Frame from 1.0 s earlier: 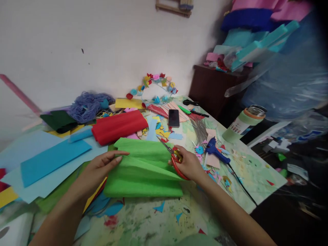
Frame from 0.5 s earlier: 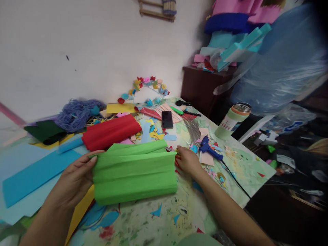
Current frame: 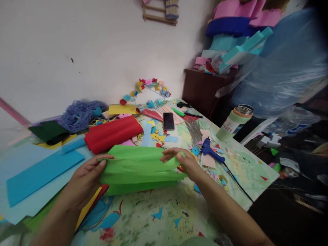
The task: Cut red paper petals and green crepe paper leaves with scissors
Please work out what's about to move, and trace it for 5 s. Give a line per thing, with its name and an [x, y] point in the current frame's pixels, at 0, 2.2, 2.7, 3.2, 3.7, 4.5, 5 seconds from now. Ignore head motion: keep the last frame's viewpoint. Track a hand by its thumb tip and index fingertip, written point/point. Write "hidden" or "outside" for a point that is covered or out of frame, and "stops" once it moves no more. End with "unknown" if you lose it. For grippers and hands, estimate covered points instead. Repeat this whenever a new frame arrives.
light green crepe paper sheet: [141, 169] [127, 182] [119, 178] [120, 174] [119, 176] [119, 178] [120, 179]
right hand: [175, 153]/[165, 157] [155, 197]/[152, 186] [157, 195]/[155, 192] [156, 191]/[158, 193] [153, 188]/[159, 188] [152, 191]/[161, 188] [153, 191]/[160, 184]

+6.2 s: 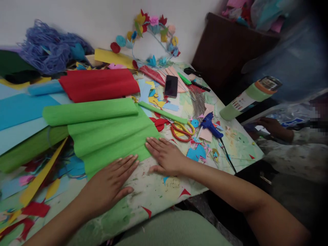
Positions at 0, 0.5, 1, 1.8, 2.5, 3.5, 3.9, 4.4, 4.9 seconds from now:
scissors with red and yellow handles: [177, 129] [177, 129] [177, 127] [175, 122] [190, 103] [176, 134] [179, 139] [181, 142] [181, 142]
narrow folded green paper strip: [163, 113] [163, 113] [163, 113] [161, 108] [165, 86] [160, 113] stops
left hand: [132, 189]/[140, 164] [141, 164]/[133, 168] [149, 150]/[147, 153] [147, 151]/[148, 153] [150, 152]/[150, 155] [147, 154]/[155, 149] [152, 149]/[150, 148] [150, 147]/[150, 147] [150, 148]/[150, 152]
right hand: [148, 172]/[146, 144] [151, 172]/[150, 143] [180, 128]/[178, 124] [183, 126]/[183, 116] [186, 98]/[182, 101] [183, 139]/[175, 121] [183, 142]/[176, 133] [184, 145]/[177, 134] [184, 147]/[176, 135]

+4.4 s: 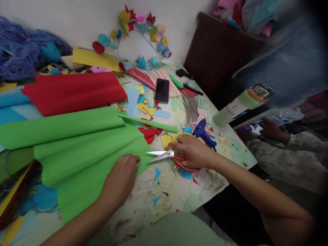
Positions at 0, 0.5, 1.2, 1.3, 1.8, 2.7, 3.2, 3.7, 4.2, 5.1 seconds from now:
scissors with red and yellow handles: [173, 154] [173, 154] [171, 156] [171, 155] [170, 152] [170, 152] [171, 152] [168, 154] [168, 155] [164, 157]
right hand: [176, 159]/[168, 146] [176, 160]/[167, 147] [174, 159]/[164, 150] [174, 159]/[164, 150] [174, 156]/[162, 147] [174, 156]/[163, 148] [175, 156]/[165, 150] [173, 158]/[160, 149] [173, 158]/[161, 152] [170, 160]/[157, 154]

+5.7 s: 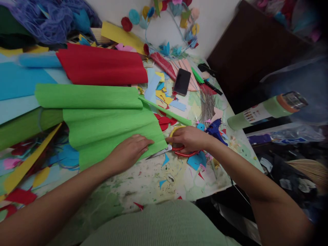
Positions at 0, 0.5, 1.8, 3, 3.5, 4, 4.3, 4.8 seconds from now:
scissors with red and yellow handles: [171, 148] [171, 148] [165, 152] [163, 153] [163, 152] [161, 153] [162, 153] [156, 152]
left hand: [149, 148]/[153, 144] [149, 147]/[153, 144] [148, 148]/[153, 144] [149, 148]/[153, 143] [134, 148]/[139, 142] stops
right hand: [176, 151]/[165, 142] [175, 153]/[171, 139] [171, 158]/[172, 151] [167, 160]/[170, 153] [169, 159]/[170, 153] [166, 161]/[168, 153] [167, 161]/[169, 153] [160, 162]/[162, 153]

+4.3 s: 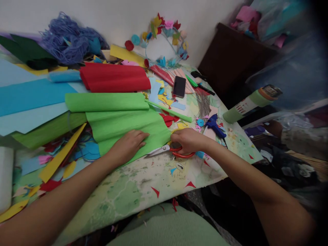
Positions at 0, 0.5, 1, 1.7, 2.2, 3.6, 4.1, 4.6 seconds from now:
scissors with red and yellow handles: [169, 148] [164, 147] [164, 150] [157, 152] [154, 154] [171, 141] stops
black smartphone: [179, 87] [179, 87] [179, 87] [179, 87] [179, 87] [181, 82] [188, 77] [182, 81]
right hand: [175, 151]/[176, 145] [169, 153]/[170, 145] [170, 153]/[170, 146] [163, 157]/[162, 148] [160, 158]/[159, 150] [181, 86]/[186, 86] [179, 83]/[192, 82] [172, 83]/[187, 82]

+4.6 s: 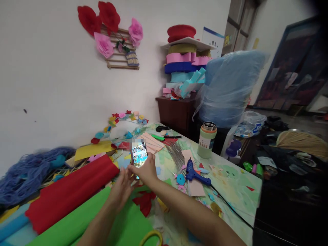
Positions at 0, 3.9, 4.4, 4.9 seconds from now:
scissors with red and yellow handles: [152, 239] outside outside outside
right hand: [130, 166]/[146, 152] outside outside outside

